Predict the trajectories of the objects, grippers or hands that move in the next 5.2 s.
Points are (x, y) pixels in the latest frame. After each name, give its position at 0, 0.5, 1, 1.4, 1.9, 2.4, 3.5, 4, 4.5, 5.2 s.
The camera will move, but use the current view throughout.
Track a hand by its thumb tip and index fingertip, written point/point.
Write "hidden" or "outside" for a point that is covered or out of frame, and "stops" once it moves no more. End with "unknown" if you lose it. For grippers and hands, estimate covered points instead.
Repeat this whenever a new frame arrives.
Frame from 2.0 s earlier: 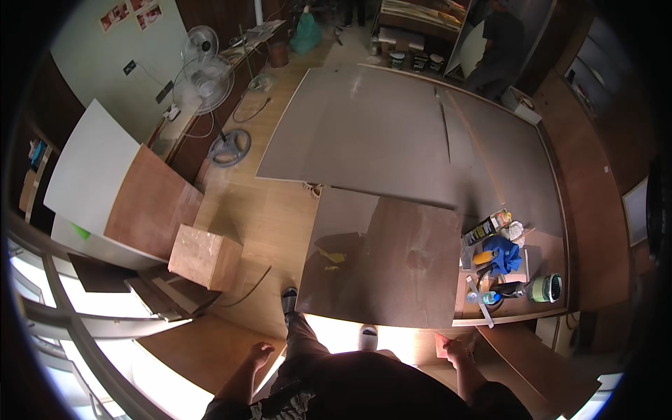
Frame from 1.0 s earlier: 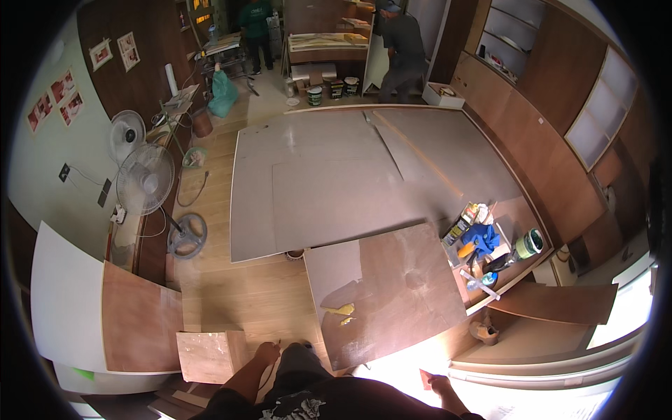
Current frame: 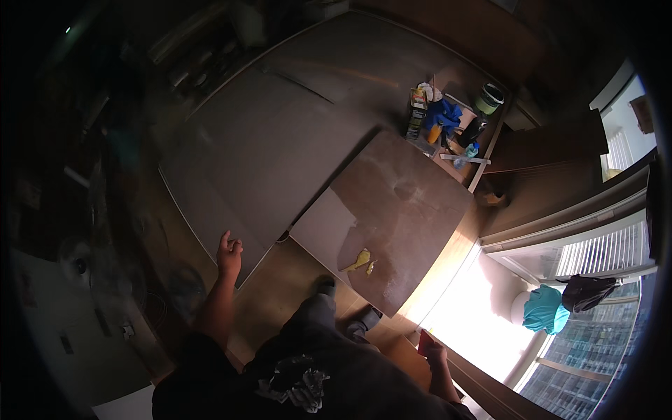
red plastic glue spreader: (425, 342) (392, 377) (341, 376) (323, 359) (311, 361) (301, 372) (295, 347) (284, 349) stops
left hand: (238, 242)/(228, 233) (310, 221)/(306, 219) (316, 223)/(313, 215) (314, 218)/(310, 209) (293, 235)/(293, 220) (278, 274)/(280, 269) (309, 309)/(308, 305) (320, 321)/(325, 317) (320, 324)/(326, 316) (327, 332)/(332, 331)
right hand: (427, 347)/(424, 341) (387, 381)/(390, 378) (336, 382)/(342, 378) (321, 366)/(325, 359) (309, 367)/(312, 364) (299, 376)/(302, 373) (293, 353)/(292, 349) (281, 356)/(282, 351) stops

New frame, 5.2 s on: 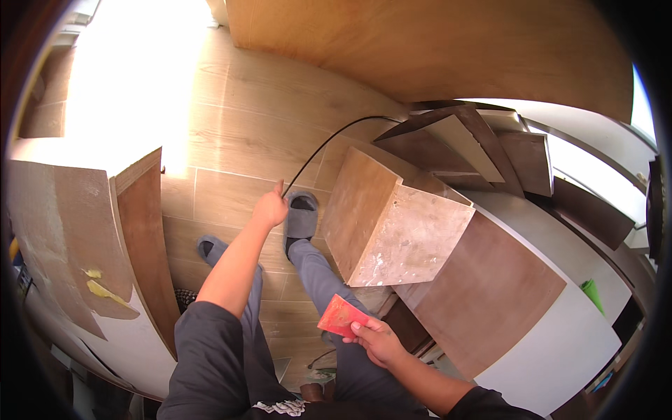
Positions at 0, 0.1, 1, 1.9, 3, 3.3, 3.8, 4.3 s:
red plastic glue spreader: (342, 317) (343, 321) (365, 326) (371, 319) (369, 315) (299, 337) (101, 294) (89, 228)
thin black flexible strip: (335, 134) (348, 126) (417, 77) (404, 83) (153, 414) stops
left hand: (283, 199)/(279, 185) (288, 201)/(288, 182) (360, 17)/(349, 21) (334, 53)/(296, 37) (263, 266)/(247, 251) (214, 346)/(208, 339) (144, 337)/(143, 339) (146, 340)/(144, 343)
right hand: (355, 324)/(345, 320) (357, 328)/(347, 323) (377, 334)/(367, 328) (383, 327)/(373, 322) (385, 321)/(375, 311) (321, 342)/(308, 327) (97, 297)/(97, 288) (84, 234)/(85, 216)

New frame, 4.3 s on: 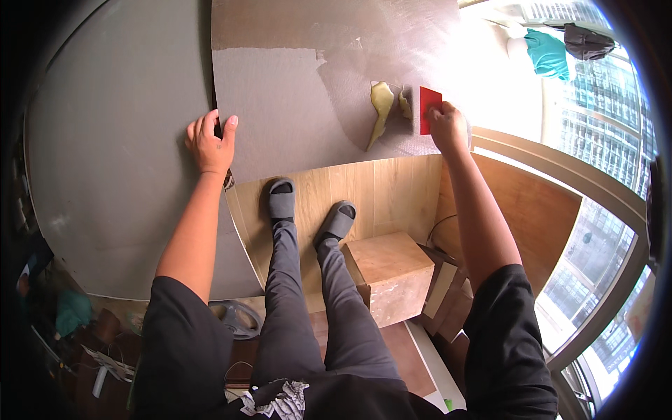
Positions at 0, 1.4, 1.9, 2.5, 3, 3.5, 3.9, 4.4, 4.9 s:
red plastic glue spreader: (429, 109) (404, 78) (375, 135) (362, 116) (387, 64) (327, 145) (310, 168) (322, 95) (377, 66)
right hand: (435, 110)/(435, 108) (412, 85)/(409, 80) (393, 153)/(385, 137) (379, 126)/(360, 105) (400, 73)/(393, 63) (340, 162)/(335, 146) (319, 176)/(309, 164) (334, 111)/(333, 97) (377, 64)/(372, 70)

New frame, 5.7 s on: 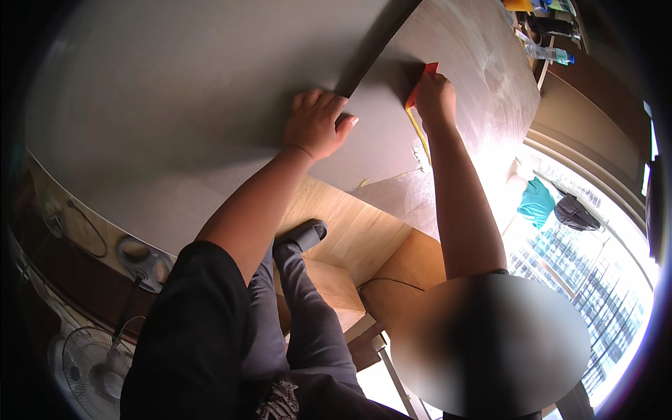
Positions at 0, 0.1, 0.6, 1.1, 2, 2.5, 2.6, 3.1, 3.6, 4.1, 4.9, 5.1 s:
red plastic glue spreader: (421, 83) (414, 73) (376, 19) (389, 137) (427, 135) (379, 69) (366, 72) (433, 159) (436, 166) (384, 116) (411, 178) (421, 179)
left hand: (354, 118)/(343, 104) (352, 118)/(341, 104) (356, 117)/(345, 103) (349, 111)/(345, 103) (344, 111)/(345, 101) (328, 154)/(326, 138) (322, 161)/(319, 143) (312, 165)/(305, 151) (305, 164)/(303, 158) (284, 179)/(291, 172) (272, 196)/(280, 189) (278, 194)/(285, 184)
right hand: (423, 81)/(420, 86) (417, 70)/(413, 75) (374, 28)/(377, 34) (384, 159)/(392, 136) (429, 136)/(428, 142) (377, 72)/(381, 86) (366, 75)/(371, 85) (438, 175)/(439, 168) (437, 171)/(435, 173) (388, 126)/(385, 128) (417, 197)/(418, 183) (425, 195)/(426, 184)

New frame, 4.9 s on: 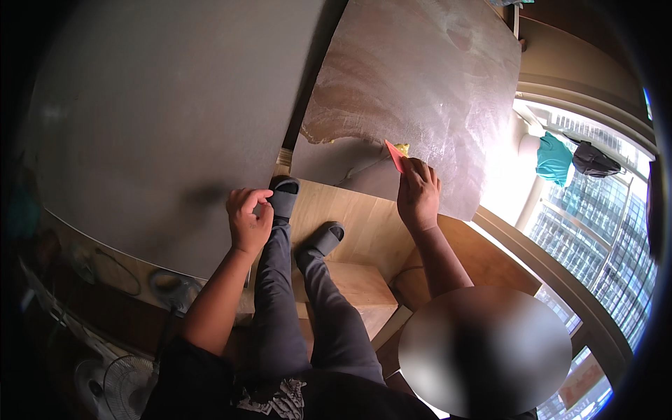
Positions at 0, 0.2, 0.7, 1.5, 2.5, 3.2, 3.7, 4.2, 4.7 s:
red plastic glue spreader: (396, 155) (409, 154) (367, 141) (385, 158) (320, 172) (386, 111) (341, 169) (312, 179) (323, 145)
left hand: (264, 204)/(269, 195) (268, 200)/(272, 189) (272, 210)/(275, 198) (250, 234)/(251, 223) (270, 234)/(271, 222) (272, 262)/(275, 250) (317, 238)/(319, 223) (288, 265)/(291, 251) (300, 276)/(300, 264)
right hand: (407, 173)/(405, 159) (417, 170)/(415, 158) (369, 161)/(370, 151) (395, 174)/(390, 164) (326, 195)/(326, 181) (388, 127)/(389, 118) (357, 187)/(356, 171) (326, 201)/(325, 187) (326, 162)/(328, 158)

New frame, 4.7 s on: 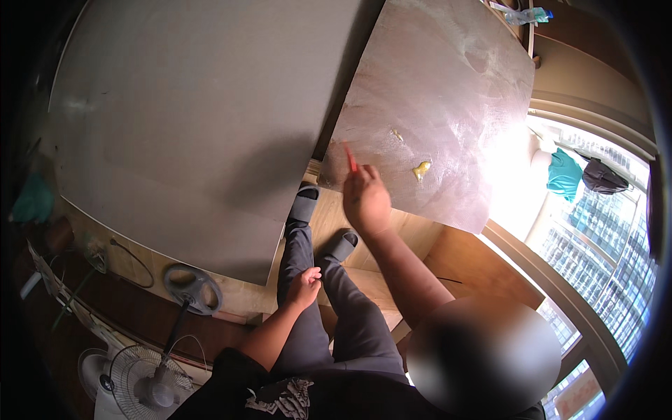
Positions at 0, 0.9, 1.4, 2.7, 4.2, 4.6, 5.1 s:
red plastic glue spreader: (351, 161) (390, 97) (375, 97) (422, 175) (397, 71) (425, 43) (377, 60)
left hand: (317, 280)/(318, 269) (318, 275)/(319, 264) (340, 266)/(341, 252) (319, 183)/(310, 160) (324, 190)/(310, 165) (330, 189)/(315, 162) (331, 188)/(315, 161)
right hand: (353, 176)/(355, 172) (387, 113)/(389, 109) (387, 115)/(388, 109) (426, 171)/(419, 176) (414, 75)/(418, 75) (428, 46)/(430, 52) (392, 60)/(387, 59)

